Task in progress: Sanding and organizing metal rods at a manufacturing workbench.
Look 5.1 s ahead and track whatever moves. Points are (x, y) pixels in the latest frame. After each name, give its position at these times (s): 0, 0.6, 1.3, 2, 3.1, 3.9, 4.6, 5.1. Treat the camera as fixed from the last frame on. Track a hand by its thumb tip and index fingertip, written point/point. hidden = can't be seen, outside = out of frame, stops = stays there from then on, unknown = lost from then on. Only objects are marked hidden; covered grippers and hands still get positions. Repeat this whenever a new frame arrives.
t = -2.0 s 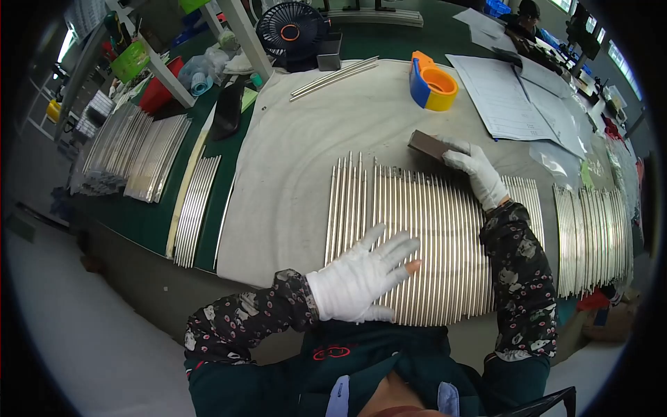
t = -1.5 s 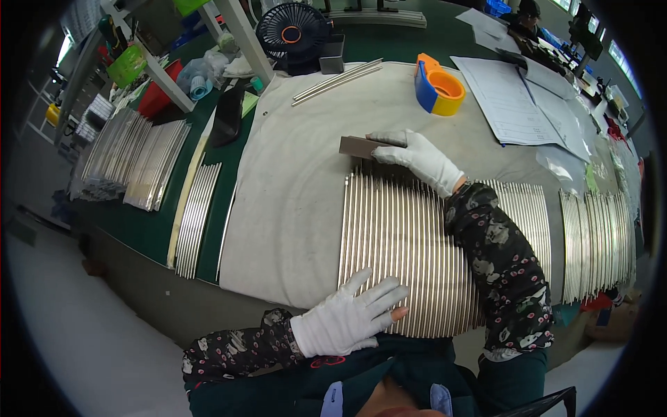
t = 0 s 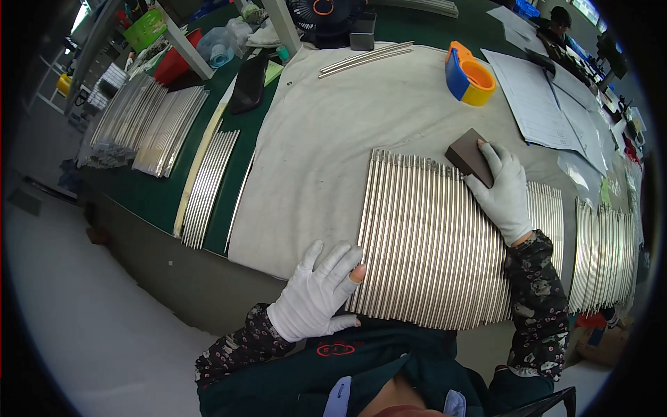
brown sanding block: (471, 156) (468, 154) (464, 154) (463, 152) (460, 150) (460, 151) (461, 156) (506, 154)
shiny metal rod: (363, 224) (359, 223) (353, 225) (347, 222) (330, 208) (342, 204) (384, 135) (400, 145)
left hand: (361, 328)/(372, 265) (362, 318)/(366, 256) (366, 320)/(364, 259) (357, 317)/(348, 258) (358, 215)/(343, 216) (360, 213)/(348, 213) (390, 133)/(385, 128) (402, 143)/(399, 138)
right hand: (470, 179)/(482, 143) (467, 177)/(480, 141) (464, 175)/(477, 140) (462, 173)/(475, 137) (457, 170)/(471, 135) (455, 173)/(470, 140) (460, 183)/(473, 146) (503, 176)/(518, 144)

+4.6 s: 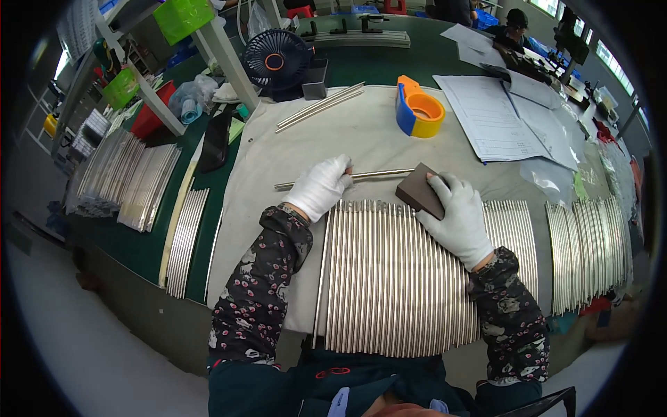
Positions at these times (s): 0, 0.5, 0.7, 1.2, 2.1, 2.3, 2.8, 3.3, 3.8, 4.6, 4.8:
brown sanding block: (421, 190) (466, 178) (474, 185) (473, 179) (430, 163) (415, 177) (523, 221) (546, 318) (491, 315) (376, 342) (377, 342)
shiny metal rod: (349, 177) (358, 185) (359, 188) (358, 190) (355, 193) (353, 194) (405, 248) (462, 297) (267, 301) (303, 317) (304, 318)
left hand: (350, 178)/(345, 173) (361, 186)/(359, 182) (365, 190)/(364, 183) (363, 193)/(361, 187) (361, 198)/(362, 191) (357, 196)/(358, 190) (404, 251)/(408, 244) (460, 301)/(465, 299) (262, 309)/(263, 309) (301, 321)/(304, 319) (306, 323)/(305, 322)
right hand: (422, 215)/(432, 178) (466, 200)/(478, 166) (472, 204)/(487, 171) (469, 197)/(480, 164) (434, 185)/(425, 152) (420, 209)/(406, 168) (509, 248)/(526, 206) (530, 329)/(554, 307) (478, 342)/(499, 302) (381, 369)/(370, 335) (380, 369)/(368, 333)

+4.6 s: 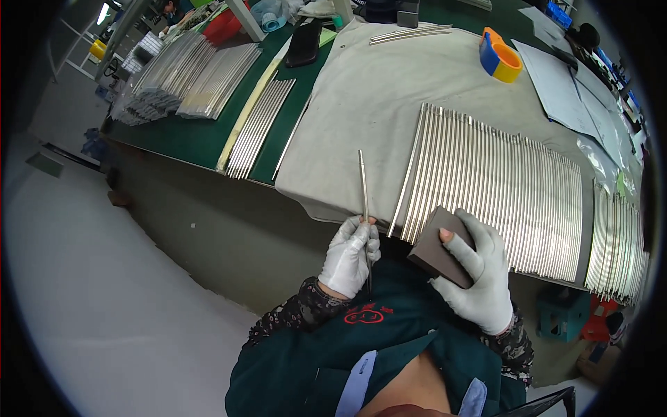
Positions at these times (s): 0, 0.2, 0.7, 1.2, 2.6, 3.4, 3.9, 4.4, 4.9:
brown sanding block: (444, 248) (444, 248) (445, 225) (405, 185) (417, 180) (510, 202) (456, 190) (480, 130) (467, 123)
shiny metal rod: (367, 219) (369, 219) (370, 219) (370, 217) (366, 217) (385, 146) (397, 160) stops
left hand: (364, 222)/(367, 221) (369, 225)/(368, 224) (370, 225)/(369, 223) (369, 224)/(369, 218) (369, 225)/(367, 224) (386, 150)/(388, 143) (400, 163)/(401, 155) stops
right hand: (438, 285)/(444, 234) (436, 284)/(442, 233) (437, 259)/(450, 209) (398, 213)/(404, 168) (410, 206)/(419, 164) (496, 229)/(518, 185) (454, 226)/(450, 179) (476, 155)/(474, 115) (464, 147)/(466, 111)

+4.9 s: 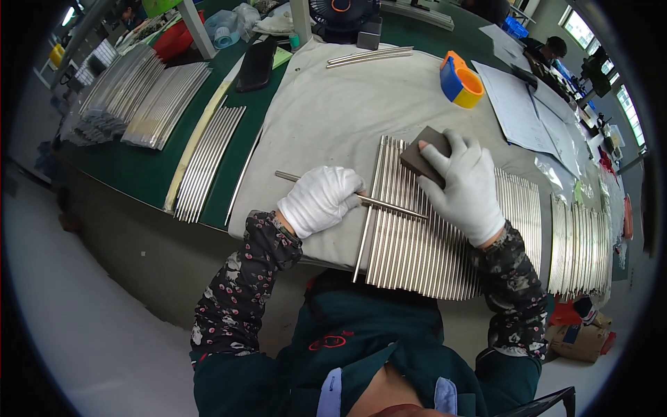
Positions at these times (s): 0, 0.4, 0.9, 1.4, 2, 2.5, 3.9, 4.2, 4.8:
brown sanding block: (429, 156) (382, 207) (381, 219) (404, 213) (436, 196) (407, 222) (431, 172) (418, 164) (447, 159)
shiny metal rod: (353, 195) (350, 193) (351, 195) (351, 196) (350, 197) (350, 197) hidden (352, 200) (341, 160)
right hand: (425, 181)/(429, 144) (386, 241)/(372, 204) (384, 250)/(371, 217) (408, 249)/(393, 211) (433, 226)/(432, 189) (407, 252)/(396, 220) (429, 202)/(428, 164) (411, 198)/(412, 162) (441, 181)/(448, 150)

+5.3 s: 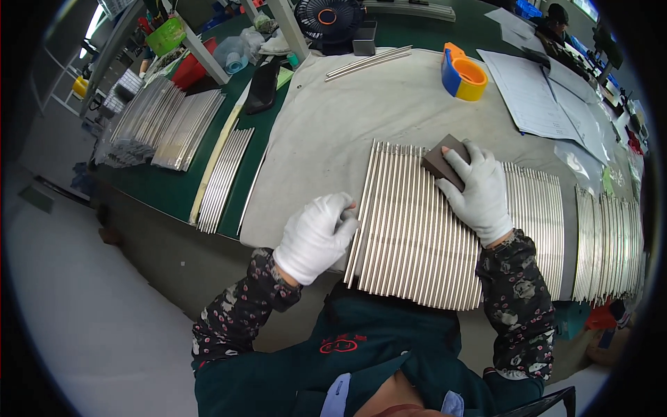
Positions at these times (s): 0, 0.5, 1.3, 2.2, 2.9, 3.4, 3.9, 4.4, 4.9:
brown sanding block: (446, 162) (448, 161) (449, 161) (391, 166) (366, 171) (390, 174) (366, 183) (424, 139) (423, 140)
shiny metal rod: (360, 212) (363, 212) (364, 214) (369, 222) (369, 226) (372, 224) (366, 222) stops
left hand: (353, 222)/(348, 202) (371, 314)/(362, 249) (363, 310)/(362, 257) (356, 302)/(375, 246) (351, 308)/(372, 255) (352, 310)/(372, 256) (351, 307)/(370, 249) (352, 305)/(376, 240) (347, 300)/(364, 241)
right hand: (444, 183)/(448, 150) (445, 183)/(449, 150) (446, 184)/(450, 150) (397, 194)/(383, 161) (375, 201)/(360, 168) (397, 205)/(381, 171) (379, 215)/(356, 182) (427, 164)/(421, 131) (426, 166)/(420, 132)

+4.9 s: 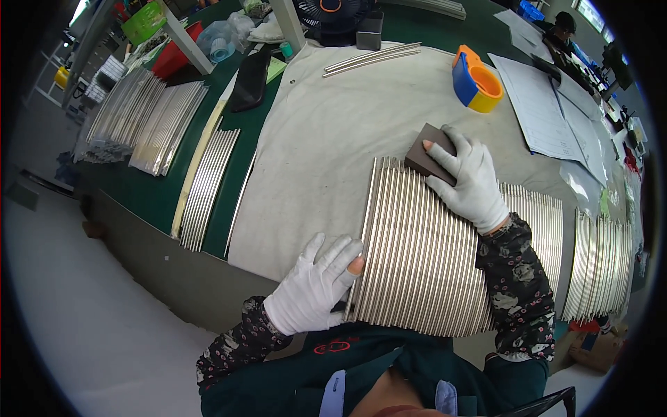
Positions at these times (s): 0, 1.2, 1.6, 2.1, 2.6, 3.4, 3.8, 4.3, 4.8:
brown sanding block: (432, 153) (382, 181) (418, 145) (426, 149) (372, 169) (423, 150) (444, 146) (410, 178) (363, 192)
left hand: (342, 316)/(363, 261) (353, 329)/(365, 270) (354, 328)/(370, 267) (346, 329)/(369, 265) (346, 328)/(358, 270) (348, 331)/(361, 272) (358, 336)/(378, 269) (357, 333)/(375, 272) (354, 333)/(369, 276)
right hand: (432, 182)/(430, 145) (388, 211)/(375, 176) (418, 175)/(414, 134) (426, 177)/(423, 141) (377, 199)/(364, 165) (423, 179)/(420, 138) (441, 169)/(442, 135) (413, 210)/(404, 171) (371, 226)/(355, 190)

